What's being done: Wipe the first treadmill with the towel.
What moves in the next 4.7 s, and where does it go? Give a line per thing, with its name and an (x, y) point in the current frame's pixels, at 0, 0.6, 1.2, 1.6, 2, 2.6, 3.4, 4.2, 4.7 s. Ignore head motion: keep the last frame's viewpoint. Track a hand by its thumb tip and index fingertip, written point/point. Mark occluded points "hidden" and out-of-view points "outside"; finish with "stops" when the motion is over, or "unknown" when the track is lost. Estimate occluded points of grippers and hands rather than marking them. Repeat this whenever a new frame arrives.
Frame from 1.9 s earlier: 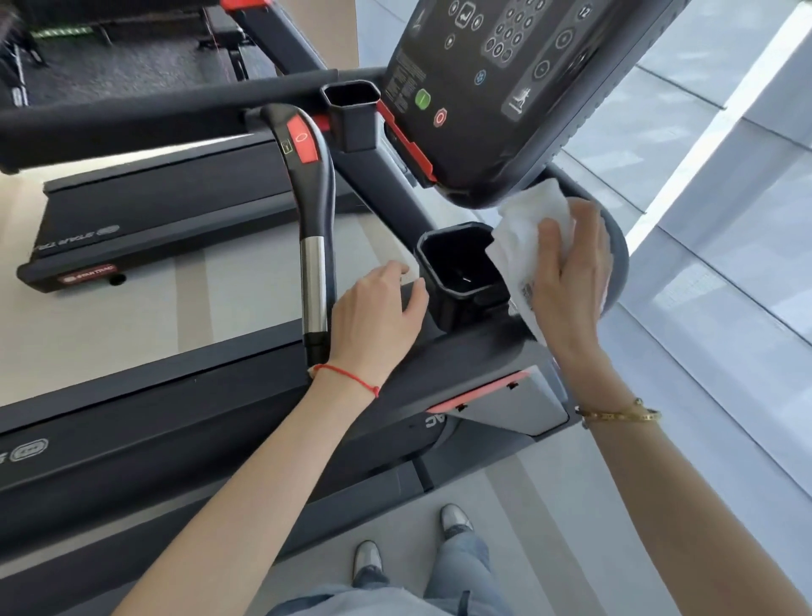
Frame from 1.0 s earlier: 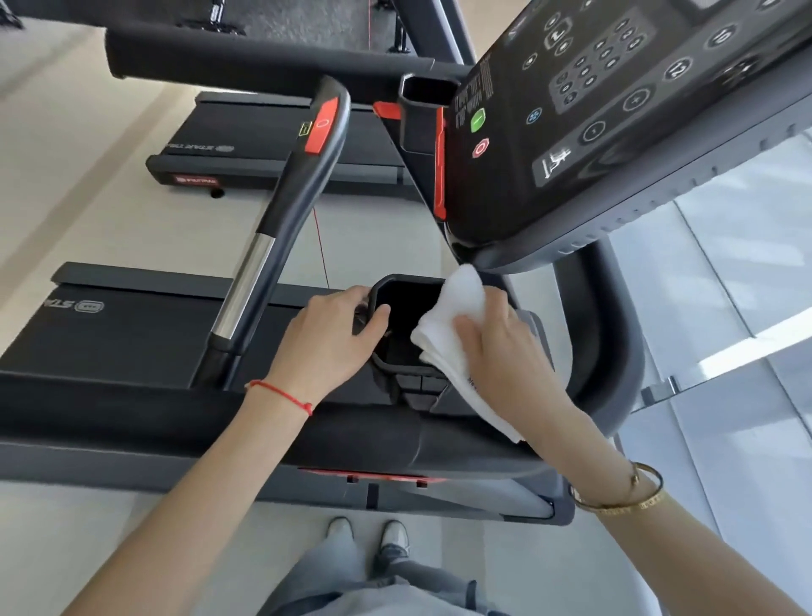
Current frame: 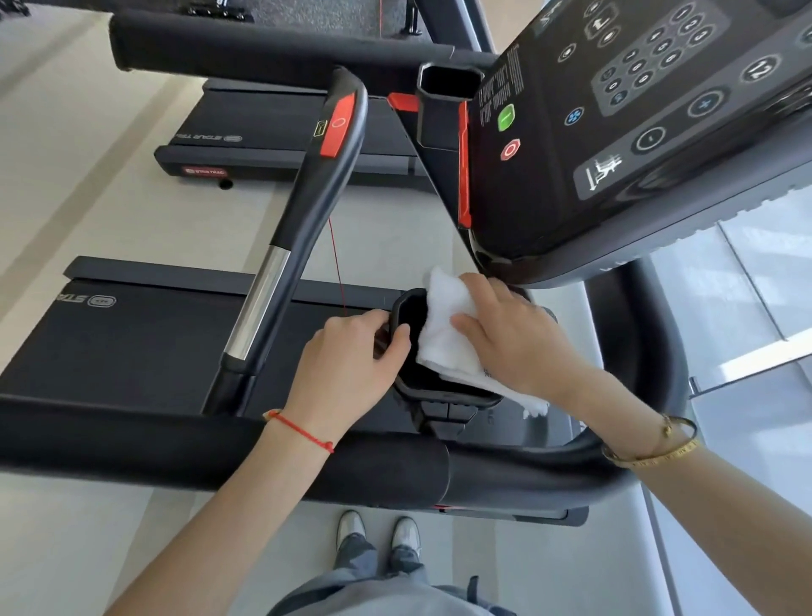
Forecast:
white towel: (452, 337) (474, 361) (473, 354) (437, 327) (440, 328) (471, 344) (441, 332) (474, 360) (460, 365)
right hand: (457, 310)/(462, 276) (479, 355)/(504, 364) (475, 348)/(496, 336) (437, 299)/(446, 279) (440, 309)/(444, 279) (475, 324)/(498, 313) (440, 302)/(452, 285) (482, 361)/(499, 350) (443, 377)/(493, 342)

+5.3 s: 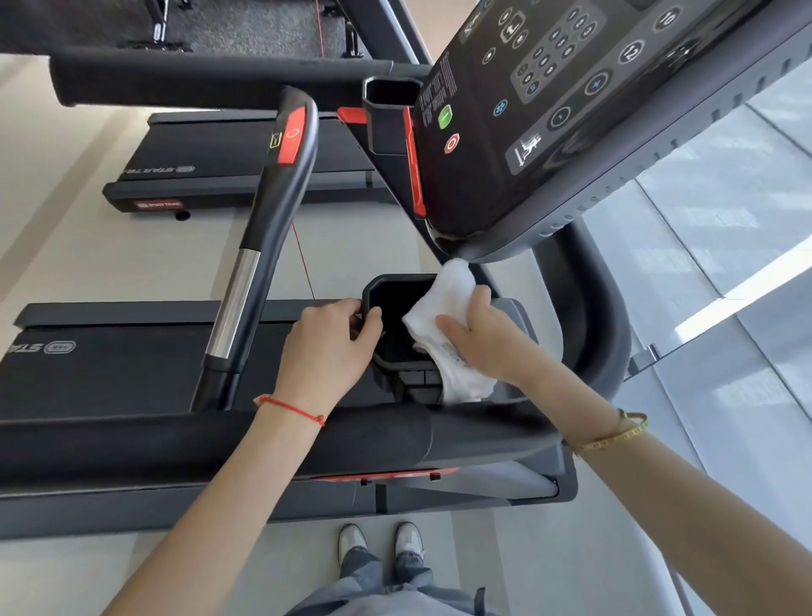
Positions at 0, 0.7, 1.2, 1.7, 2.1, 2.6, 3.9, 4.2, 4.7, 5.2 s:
white towel: (444, 325) (401, 306) (435, 314) (439, 311) (439, 319) (398, 309) (439, 313) (447, 333) (447, 335) (412, 311)
left hand: (378, 304)/(368, 328) (377, 303)/(363, 329) (379, 303)/(367, 329) (378, 304)/(365, 332) (380, 305)/(370, 322) (373, 331)/(364, 315) (381, 304)/(367, 293) (379, 303)/(368, 289) (379, 303)/(371, 293) (377, 315)/(368, 308)
right hand: (438, 313)/(461, 306) (387, 286)/(393, 270) (442, 310)/(453, 274) (444, 290)/(455, 278) (445, 306)/(458, 292) (384, 281)/(375, 272) (444, 290)/(462, 281) (443, 327)/(466, 330) (458, 337)/(469, 345) (404, 286)/(411, 272)

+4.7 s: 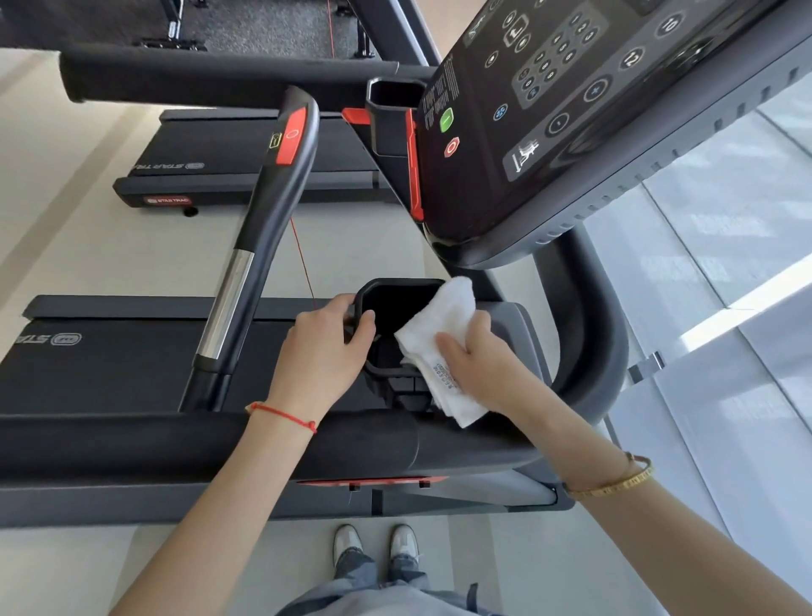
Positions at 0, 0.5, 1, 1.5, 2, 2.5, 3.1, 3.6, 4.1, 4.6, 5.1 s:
white towel: (440, 340) (406, 316) (413, 314) (432, 319) (415, 316) (412, 342) (418, 338) (427, 336) (433, 336) (433, 326) (407, 314)
left hand: (371, 307)/(365, 296) (368, 319)/(360, 312) (371, 318)/(363, 320) (372, 322)/(364, 335) (356, 324)/(354, 309) (354, 326)/(355, 303) (369, 303)/(365, 279) (366, 308)/(362, 282) stops
right hand: (452, 343)/(462, 351) (398, 290)/(406, 276) (421, 303)/(419, 265) (440, 304)/(455, 291) (433, 329)/(423, 290) (405, 338)/(383, 322) (428, 340)/(406, 335) (431, 329)/(437, 327) (437, 320)/(443, 319) (454, 330)/(449, 315) (407, 300)/(394, 265)

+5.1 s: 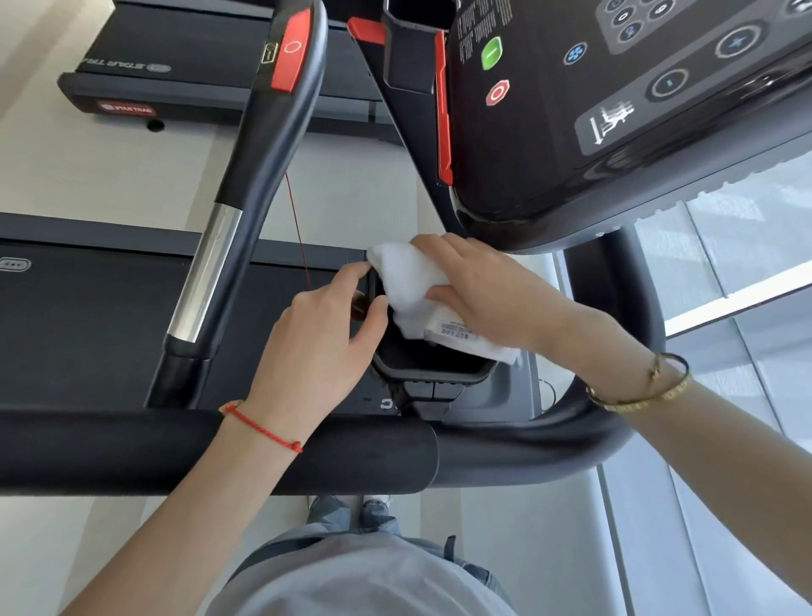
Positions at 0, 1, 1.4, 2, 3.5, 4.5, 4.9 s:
white towel: (425, 302) (410, 296) (454, 320) (462, 330) (450, 309) (426, 338) (432, 344)
left hand: (383, 298)/(374, 260) (385, 299)/(379, 286) (388, 297)/(376, 269) (387, 298)/(381, 274) (386, 299)/(383, 275) (379, 300)/(375, 263) (375, 298)/(374, 262)
right hand: (428, 286)/(415, 241) (405, 277)/(411, 241) (458, 322)/(478, 264) (467, 330)/(492, 339) (460, 288)/(482, 274) (420, 330)/(405, 337) (433, 341)/(446, 342)

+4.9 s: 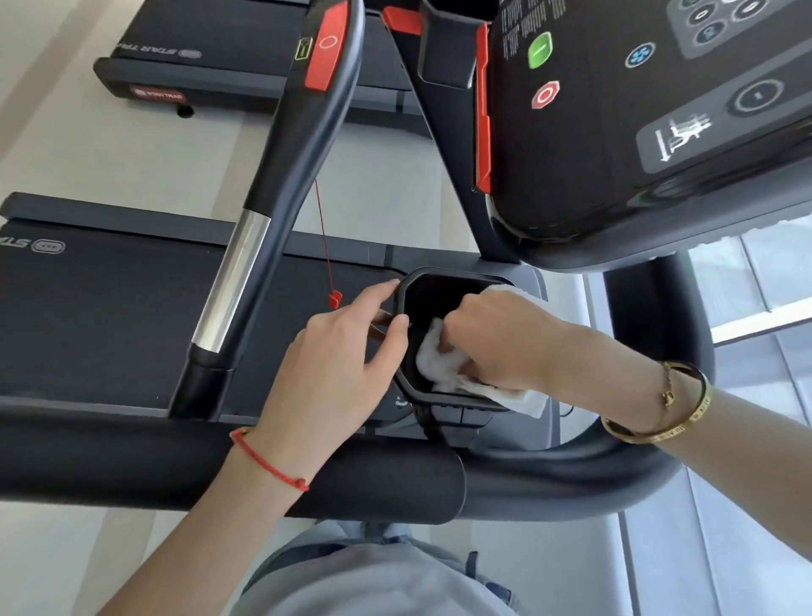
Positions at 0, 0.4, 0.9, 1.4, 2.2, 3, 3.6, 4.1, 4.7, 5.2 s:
white towel: (459, 362) (456, 352) (471, 382) (474, 389) (496, 359) (508, 406) (379, 496) (327, 496) (354, 483) (257, 463)
left hand: (404, 315)/(403, 275) (406, 320)/(405, 275) (406, 321)/(408, 278) (405, 321)/(406, 279) (402, 320)/(406, 280) (371, 387)/(371, 338) (208, 470)/(219, 427) (166, 470)/(177, 422) (162, 472)/(183, 421) (41, 452)/(50, 405)
right hand: (460, 358)/(474, 361) (456, 331)/(443, 329) (467, 386)/(446, 362) (478, 383)/(455, 365) (514, 368)/(496, 333) (531, 399)/(504, 380) (384, 505)/(376, 430) (317, 500)/(339, 428) (346, 479)/(370, 422) (231, 455)/(259, 414)

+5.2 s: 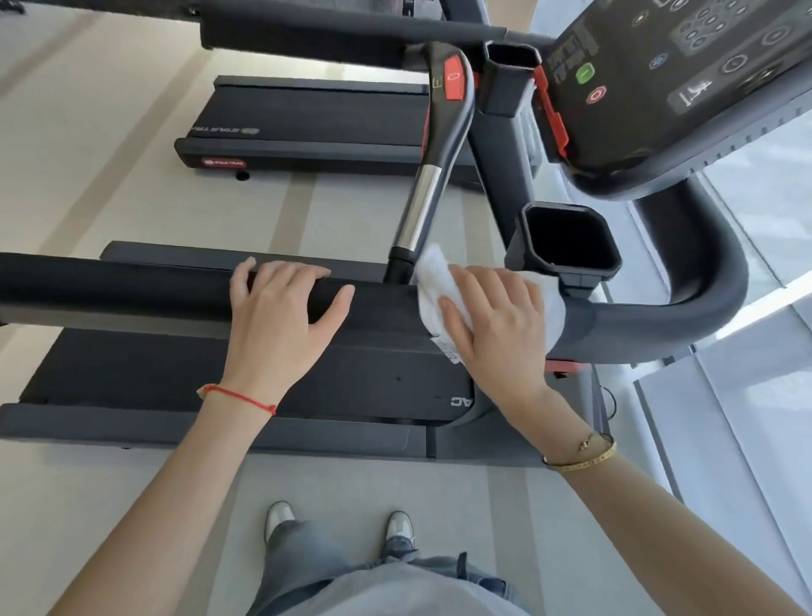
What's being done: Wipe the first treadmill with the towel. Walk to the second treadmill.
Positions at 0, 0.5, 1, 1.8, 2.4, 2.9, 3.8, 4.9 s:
white towel: (463, 302) (211, 279) outside outside outside outside outside outside
left hand: (345, 288)/(323, 281) (127, 277)/(135, 261) outside outside outside outside outside outside
right hand: (453, 290)/(459, 275) (182, 259)/(219, 257) outside outside outside outside outside outside

